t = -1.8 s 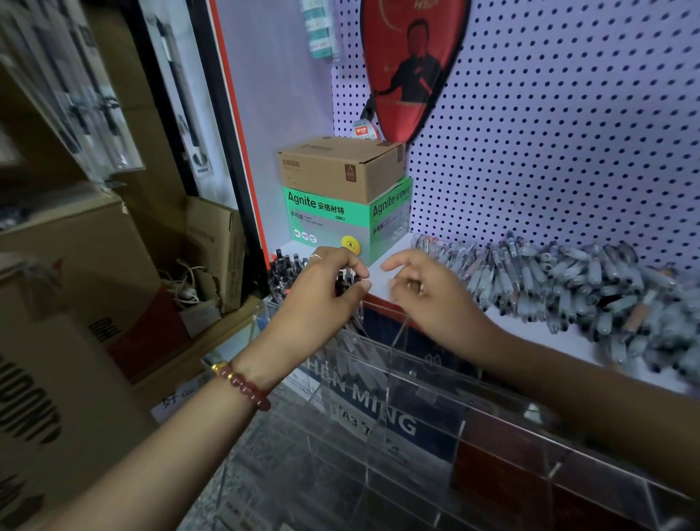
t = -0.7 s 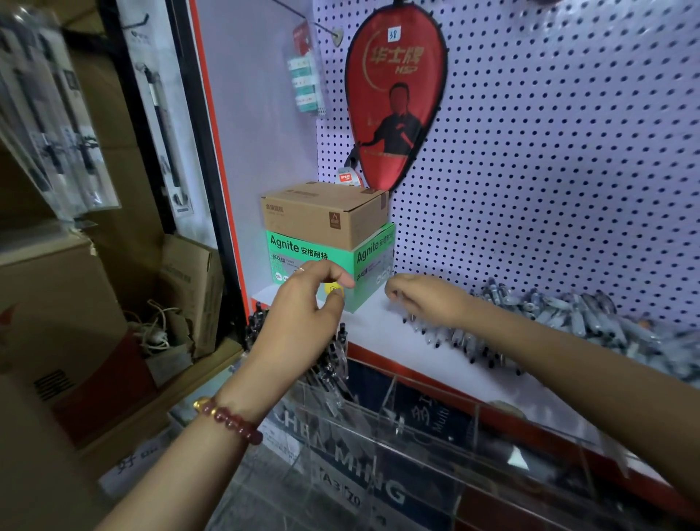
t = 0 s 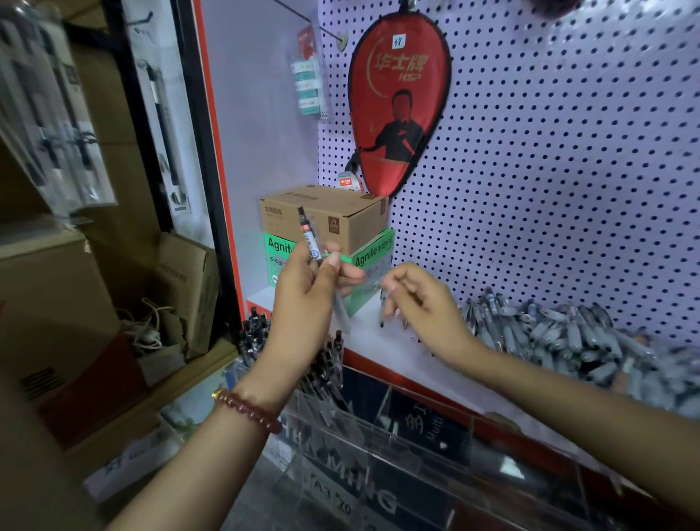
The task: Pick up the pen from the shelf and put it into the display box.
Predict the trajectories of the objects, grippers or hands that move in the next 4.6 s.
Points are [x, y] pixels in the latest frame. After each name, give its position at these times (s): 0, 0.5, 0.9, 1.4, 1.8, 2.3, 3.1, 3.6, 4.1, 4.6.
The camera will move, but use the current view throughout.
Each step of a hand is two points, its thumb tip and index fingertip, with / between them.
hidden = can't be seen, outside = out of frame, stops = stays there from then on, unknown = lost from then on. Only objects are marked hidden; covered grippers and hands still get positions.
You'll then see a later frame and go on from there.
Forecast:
clear gel pen with black top: [322, 266] [302, 259] [320, 278] [341, 300] [402, 315] [399, 354] [339, 382] [344, 384] [339, 376] hidden
clear gel pen with frosted grip: hidden hidden [402, 246] [358, 306] [408, 316] [407, 344] [348, 379] [353, 384] [346, 376] hidden
left hand: [334, 252]/[344, 248] [312, 243]/[327, 243] [322, 248]/[342, 246] [356, 269]/[380, 267] [405, 332]/[411, 295] [306, 323]/[322, 314] [332, 397]/[350, 326] [335, 388]/[346, 334] [332, 399]/[348, 339] [366, 345]/[361, 303]
right hand: [384, 288]/[380, 290] [381, 314]/[379, 313] [383, 284]/[386, 280] [385, 328]/[376, 333] [408, 310]/[395, 308] [406, 309]/[402, 329] [340, 392]/[347, 354] [335, 395]/[359, 396] [339, 397]/[339, 356] [419, 309]/[412, 305]

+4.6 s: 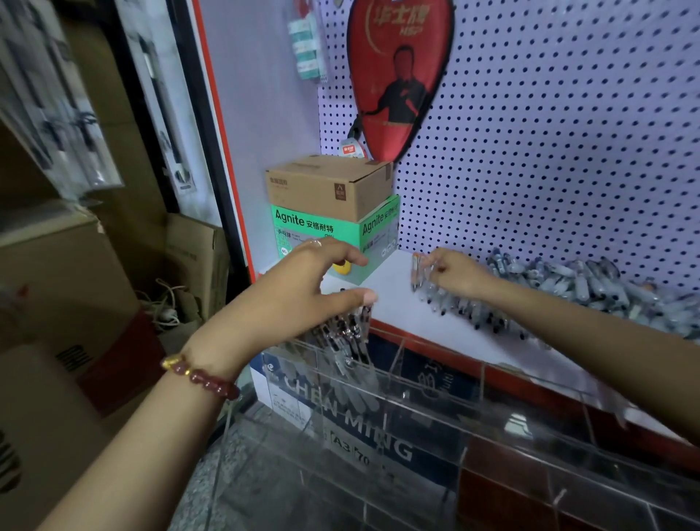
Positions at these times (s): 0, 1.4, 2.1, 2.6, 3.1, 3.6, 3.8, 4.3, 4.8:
pair of orange and pink pens: [417, 270] [415, 238] [396, 251] [468, 284] [506, 274] [438, 304] [407, 303] [378, 345] [382, 353]
left hand: [380, 296]/[372, 261] [402, 210]/[428, 228] [388, 213]/[406, 233] [441, 257]/[430, 255] [414, 332]/[408, 325] [369, 304]/[368, 312] [374, 306]/[371, 311] [364, 349]/[364, 286] [375, 311]/[368, 304]
right hand: [428, 271]/[421, 268] [406, 280]/[427, 280] [424, 260]/[424, 251] [452, 248]/[443, 254] [517, 232]/[512, 241] [437, 266]/[432, 278] [394, 268]/[394, 279] [351, 330]/[365, 329] [376, 333]/[363, 313]

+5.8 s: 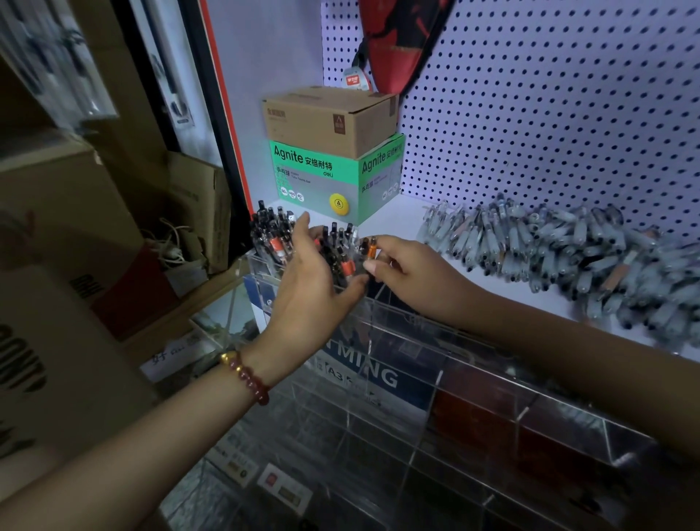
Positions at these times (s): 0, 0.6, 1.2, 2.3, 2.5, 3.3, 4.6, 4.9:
pair of orange and pink pens: [360, 274] [345, 274] hidden [341, 279] stops
clear retractable pen: hidden hidden hidden [416, 230] [412, 228] [310, 116] [331, 149] [316, 157]
clear retractable pen: hidden hidden hidden hidden hidden hidden [430, 176] [396, 149]
left hand: [363, 274]/[308, 206] [366, 278]/[334, 203] [370, 265]/[357, 234] [363, 189]/[371, 193] [360, 188]/[369, 192] [332, 146]/[352, 148] [336, 165]/[361, 162] [330, 157]/[349, 163]
right hand: [363, 260]/[371, 269] [350, 252]/[336, 246] [386, 254]/[355, 245] [418, 240]/[411, 235] [414, 228]/[406, 227] [394, 145]/[389, 149] [453, 179]/[443, 182] [380, 179]/[378, 179]

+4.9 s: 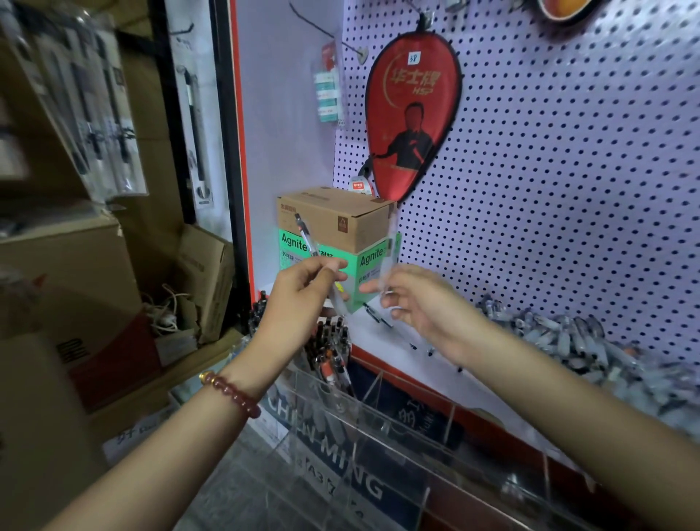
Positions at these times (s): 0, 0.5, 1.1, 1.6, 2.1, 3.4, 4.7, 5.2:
clear retractable pen: [318, 261] [315, 248] [394, 283] [366, 340] [364, 349] [343, 360] stops
clear retractable pen: [389, 261] [325, 259] [395, 292] [370, 348] [371, 353] [349, 362] stops
left hand: [330, 262]/[347, 268] [337, 245]/[342, 258] [377, 345]/[363, 259] [355, 360]/[362, 331] [355, 358]/[357, 313] [352, 385]/[354, 309] [338, 364]/[352, 303] [348, 364]/[357, 311]
right hand: [374, 284]/[372, 286] [348, 289]/[356, 326] [378, 257]/[387, 288] [343, 315]/[349, 339] [355, 331]/[355, 310] [344, 374]/[340, 326] [327, 385]/[358, 365] [336, 385]/[349, 369]

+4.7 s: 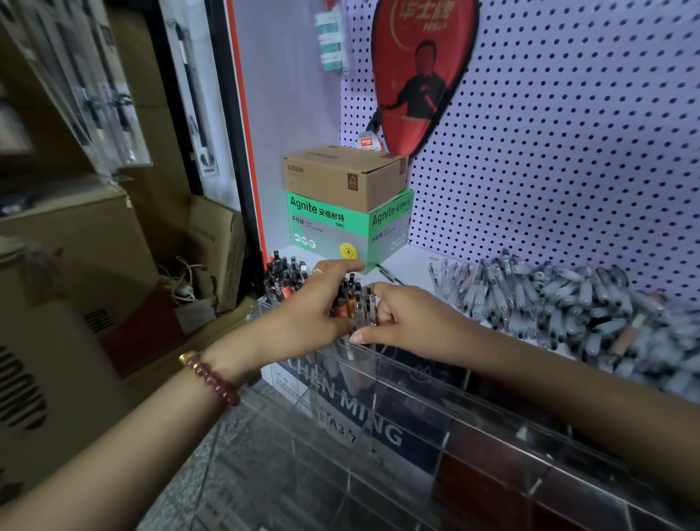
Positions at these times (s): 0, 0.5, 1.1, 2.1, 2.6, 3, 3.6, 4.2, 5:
clear pen with black clip: [390, 277] [390, 277] [390, 277] [355, 209] [351, 223] [356, 226] [342, 219] [345, 198] [403, 224]
clear pen with black clip: hidden hidden hidden hidden hidden [413, 288] [420, 202] [356, 219] [407, 233]
left hand: [355, 319]/[367, 258] [366, 319]/[372, 267] [375, 279]/[380, 252] [366, 216]/[383, 207] [354, 229]/[378, 232] [358, 233]/[382, 236] [346, 227]/[370, 225] [356, 205]/[363, 233] [399, 290]/[406, 243]
right hand: [345, 339]/[375, 319] [354, 338]/[366, 323] [417, 265]/[411, 264] [368, 253]/[371, 265] [428, 297]/[442, 285] [434, 297]/[440, 302] [415, 224]/[416, 234] [360, 266]/[363, 285] [376, 199]/[392, 223]

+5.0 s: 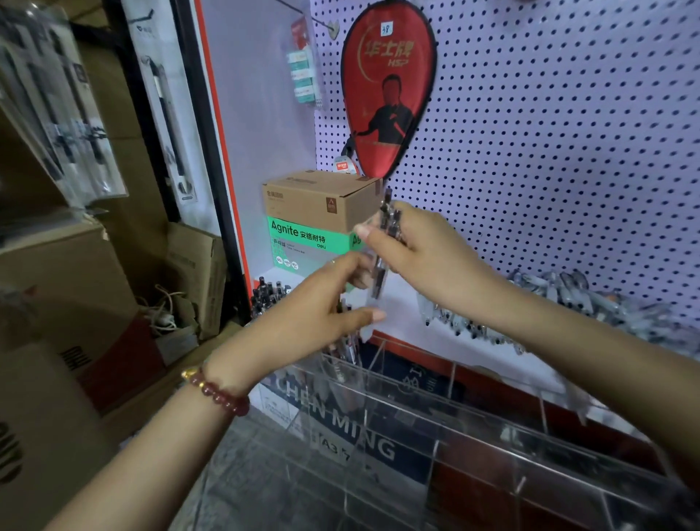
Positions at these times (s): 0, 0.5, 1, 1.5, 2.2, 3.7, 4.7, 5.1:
clear pen with black clip: [382, 247] [389, 342] [385, 347] [386, 349] [380, 352] [380, 352] hidden hidden
clear pen with black clip: [386, 254] [395, 344] [390, 351] [391, 351] [388, 345] [388, 345] hidden hidden
translucent gel pen: hidden hidden [424, 292] [424, 292] [420, 296] [332, 221] [402, 246] [442, 266]
translucent gel pen: hidden hidden hidden hidden hidden [394, 302] [407, 247] [440, 268]
left hand: [382, 308]/[386, 263] [373, 334]/[380, 320] [392, 340]/[392, 314] [388, 326]/[388, 311] [381, 280]/[389, 278] [325, 236]/[354, 231] [420, 263]/[418, 264] [445, 319]/[442, 288]
right hand: [356, 226]/[371, 247] [373, 319]/[397, 335] [374, 363]/[384, 338] [374, 361]/[389, 344] [414, 297]/[430, 292] [410, 314]/[422, 319] [409, 255]/[402, 262] [419, 256]/[430, 271]

